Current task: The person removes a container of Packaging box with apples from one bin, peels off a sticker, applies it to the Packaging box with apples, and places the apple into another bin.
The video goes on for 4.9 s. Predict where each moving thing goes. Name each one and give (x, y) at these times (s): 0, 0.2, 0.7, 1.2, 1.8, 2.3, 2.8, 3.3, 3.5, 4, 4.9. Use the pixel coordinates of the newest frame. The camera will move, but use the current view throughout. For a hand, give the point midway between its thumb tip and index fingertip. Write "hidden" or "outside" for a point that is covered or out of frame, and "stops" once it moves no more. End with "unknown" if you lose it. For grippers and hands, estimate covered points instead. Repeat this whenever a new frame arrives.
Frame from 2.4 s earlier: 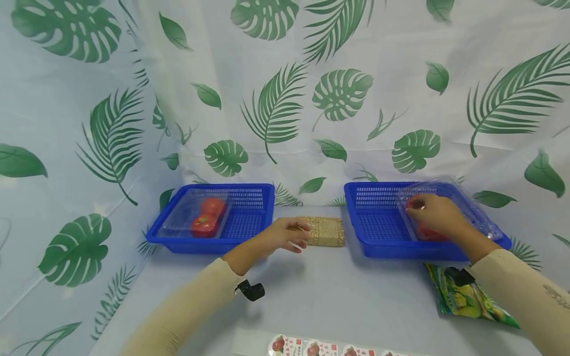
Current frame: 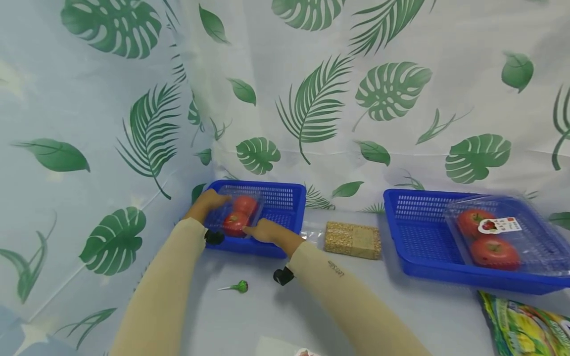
clear plastic box with two apples: (235, 213) (235, 212) (238, 209) (244, 207) (254, 206) (261, 214) (275, 224) (295, 244) (304, 254) (328, 279) (345, 300)
left hand: (233, 195) (231, 194) (233, 196) (234, 192) (235, 183) (239, 186) (250, 198) (266, 220) (272, 228) (289, 251) (307, 288)
right hand: (256, 233) (252, 230) (261, 221) (275, 208) (290, 203) (310, 213) (324, 216) (348, 228) (356, 234) (378, 251) (388, 265)

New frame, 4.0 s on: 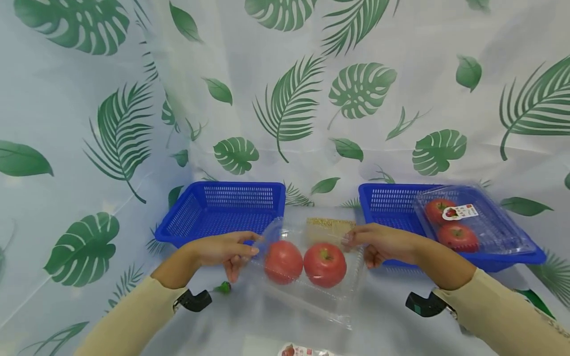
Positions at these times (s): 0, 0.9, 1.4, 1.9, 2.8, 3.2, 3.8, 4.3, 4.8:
clear plastic box with two apples: (307, 270) (325, 289) (324, 287) stops
strip of sticker backing paper: (289, 347) (289, 347) (289, 347) (289, 347) (289, 347) (289, 347) (289, 347) outside outside
left hand: (270, 247) (289, 282) (288, 283) (287, 282) (284, 282) (281, 326) (283, 352) (286, 351) outside
right hand: (354, 241) (364, 255) (365, 251) (366, 253) (373, 261) (372, 276) (343, 305) (336, 313) (330, 322)

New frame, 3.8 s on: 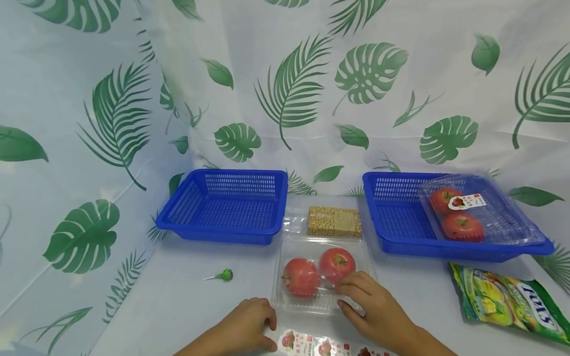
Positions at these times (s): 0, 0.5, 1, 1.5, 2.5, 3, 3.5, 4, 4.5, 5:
strip of sticker backing paper: (334, 347) (332, 349) (334, 351) (336, 335) (339, 331) (340, 331) (321, 331) (318, 332) (316, 334) (320, 338)
white apple label sticker: (296, 342) (296, 342) (296, 342) (296, 342) (339, 326) (340, 324) (334, 326) (328, 323) (325, 322) (318, 325)
left hand: (286, 340) (288, 339) (297, 350) (316, 328) (323, 320) (321, 318) (317, 319) (313, 319) stops
right hand: (346, 296) (340, 304) (334, 312) (326, 328) (326, 325) (328, 321) (329, 328) (330, 330) (322, 334) (324, 335)

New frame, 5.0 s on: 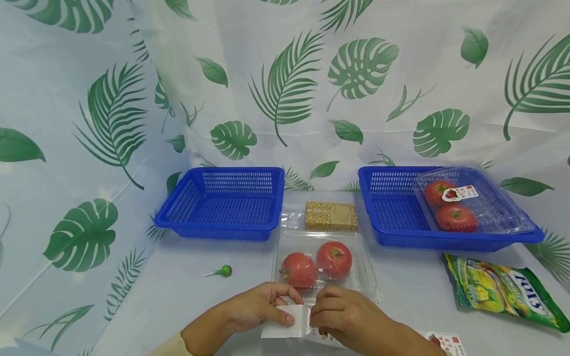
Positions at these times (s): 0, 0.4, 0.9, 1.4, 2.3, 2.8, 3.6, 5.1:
strip of sticker backing paper: (316, 328) (323, 331) (333, 337) (348, 344) (356, 338) stops
white apple label sticker: (314, 315) (318, 317) (320, 318) (318, 310) (328, 275) (324, 262) (322, 261) (319, 261)
left hand: (308, 313) (301, 315) (291, 325) (287, 331) (283, 277) (289, 256) stops
right hand: (320, 326) (324, 323) (332, 322) (335, 308) (335, 259) (329, 248) (328, 250) (325, 270)

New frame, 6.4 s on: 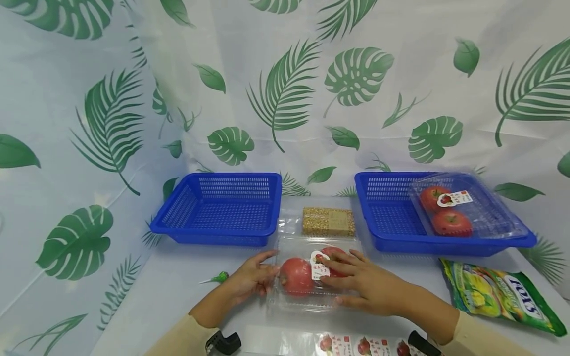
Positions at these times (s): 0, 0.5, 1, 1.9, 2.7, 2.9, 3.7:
clear plastic box with two apples: (317, 275) (317, 275) (323, 277) (325, 282) (346, 272) (348, 267) (346, 232)
white apple label sticker: (320, 265) (320, 265) (322, 267) (325, 269) (340, 255) (340, 250) (343, 215)
left hand: (289, 258) (288, 261) (290, 285) (286, 270) (302, 242) (304, 233) (317, 203)
right hand: (338, 288) (359, 268) (344, 241) (357, 254) (386, 255) (389, 254) (393, 234)

